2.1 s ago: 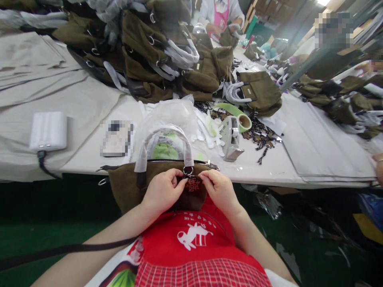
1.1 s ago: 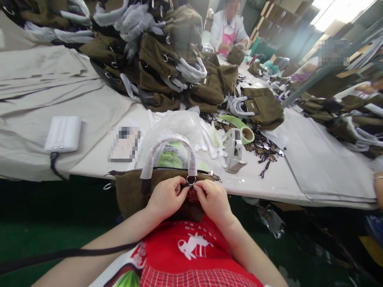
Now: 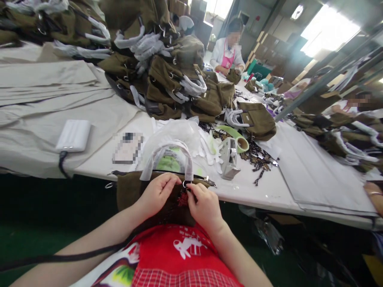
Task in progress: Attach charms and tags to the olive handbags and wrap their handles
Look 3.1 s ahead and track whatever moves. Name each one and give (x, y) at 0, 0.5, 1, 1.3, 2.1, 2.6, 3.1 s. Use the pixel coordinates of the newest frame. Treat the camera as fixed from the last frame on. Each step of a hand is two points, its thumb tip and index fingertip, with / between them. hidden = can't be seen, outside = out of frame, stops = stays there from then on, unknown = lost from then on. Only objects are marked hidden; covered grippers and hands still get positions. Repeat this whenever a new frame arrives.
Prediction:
red charm with dark tassel cords: (184, 199) (182, 200) (185, 202) (185, 202) (188, 201) (190, 199) (195, 210)
left hand: (178, 180)/(180, 188) (179, 188)/(179, 183) (183, 192)/(186, 197) (186, 194)/(187, 195) (184, 192)/(186, 189) (190, 187)/(188, 186) (196, 204)/(196, 212)
right hand: (191, 193)/(187, 188) (191, 191)/(189, 194) (193, 193)/(189, 197) (192, 194)/(189, 199) (192, 189)/(189, 193) (197, 202)/(196, 197) (199, 212)/(193, 210)

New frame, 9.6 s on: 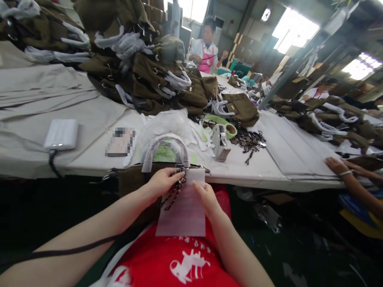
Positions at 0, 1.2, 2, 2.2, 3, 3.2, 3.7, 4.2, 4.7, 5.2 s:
red charm with dark tassel cords: (177, 187) (179, 180) (177, 179) (178, 180) (176, 186) (177, 189) (175, 196) (168, 199) (163, 201) (165, 196)
white wrapping sheet: (183, 206) (174, 195) (171, 198) (172, 197) (172, 199) (172, 199) (173, 202) (163, 197) (160, 205) (163, 203)
left hand: (188, 173)/(181, 180) (184, 173)/(183, 172) (179, 170)/(181, 173) (180, 173)/(181, 175) (180, 174)/(182, 175) (182, 174)/(182, 174) (178, 173)/(183, 177) (179, 172)/(179, 175) (173, 171)/(176, 168) (171, 171)/(165, 174)
right hand: (192, 182)/(189, 184) (188, 178)/(189, 182) (182, 171)/(186, 177) (181, 172)/(185, 176) (183, 175)/(182, 176) (182, 176)/(188, 174) (180, 169)/(184, 179) (177, 166)/(185, 180) (177, 168)/(179, 181) (179, 167)/(183, 182)

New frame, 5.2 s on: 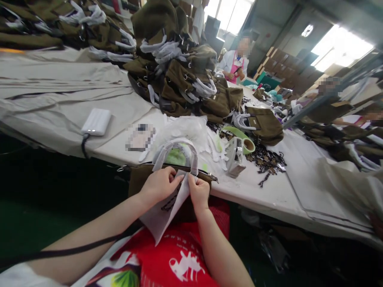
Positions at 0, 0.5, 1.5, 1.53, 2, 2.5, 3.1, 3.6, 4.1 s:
white wrapping sheet: (168, 209) (168, 211) (174, 215) (175, 214) (167, 209) (170, 205) (168, 208) (170, 209) (167, 209)
piece of clear tape: hidden hidden hidden hidden hidden hidden (241, 172) (214, 179) (186, 180)
left hand: (181, 178)/(175, 180) (182, 175)/(180, 183) (187, 186)/(190, 184) (187, 186)/(190, 183) (196, 181)/(189, 187) (194, 183)/(190, 186) (194, 183)/(191, 186) (192, 184)/(188, 187) (192, 182)/(187, 187)
right hand: (189, 176)/(191, 191) (190, 175)/(189, 188) (192, 174)/(192, 190) (192, 174)/(192, 190) (195, 174)/(192, 189) (247, 160)/(243, 164) (242, 170)/(239, 175) (218, 176)/(217, 181) (189, 177)/(196, 191)

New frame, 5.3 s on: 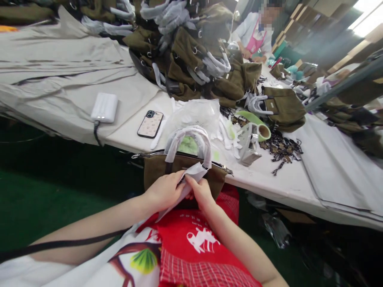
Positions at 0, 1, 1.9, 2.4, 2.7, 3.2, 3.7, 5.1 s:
piece of clear tape: hidden hidden hidden hidden (257, 152) (249, 173) (188, 184) hidden
left hand: (185, 183)/(188, 175) (183, 193)/(189, 188) (192, 186)/(190, 190) unknown
right hand: (186, 176)/(186, 188) (188, 171)/(189, 185) (196, 172)/(195, 186) (259, 146)/(256, 152) (260, 153)/(257, 157) (251, 163)/(251, 168) (188, 182)/(194, 194) (171, 184)/(172, 189)

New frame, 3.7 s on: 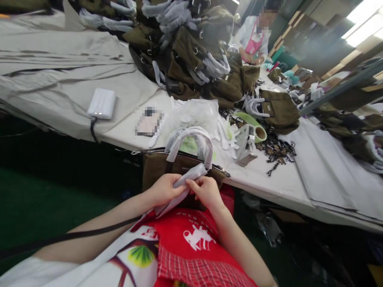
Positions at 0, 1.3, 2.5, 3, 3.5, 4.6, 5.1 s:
white wrapping sheet: (181, 187) (175, 180) hidden hidden (182, 190) stops
piece of clear tape: hidden hidden hidden (252, 149) (250, 165) (175, 200) hidden
left hand: (188, 187)/(187, 188) (152, 194)/(170, 186) unknown
right hand: (186, 181)/(191, 193) (169, 183)/(170, 187) (211, 178)/(208, 183) (255, 148)/(252, 152) (251, 161)/(251, 165) (175, 200)/(176, 208) (197, 189)/(195, 196)

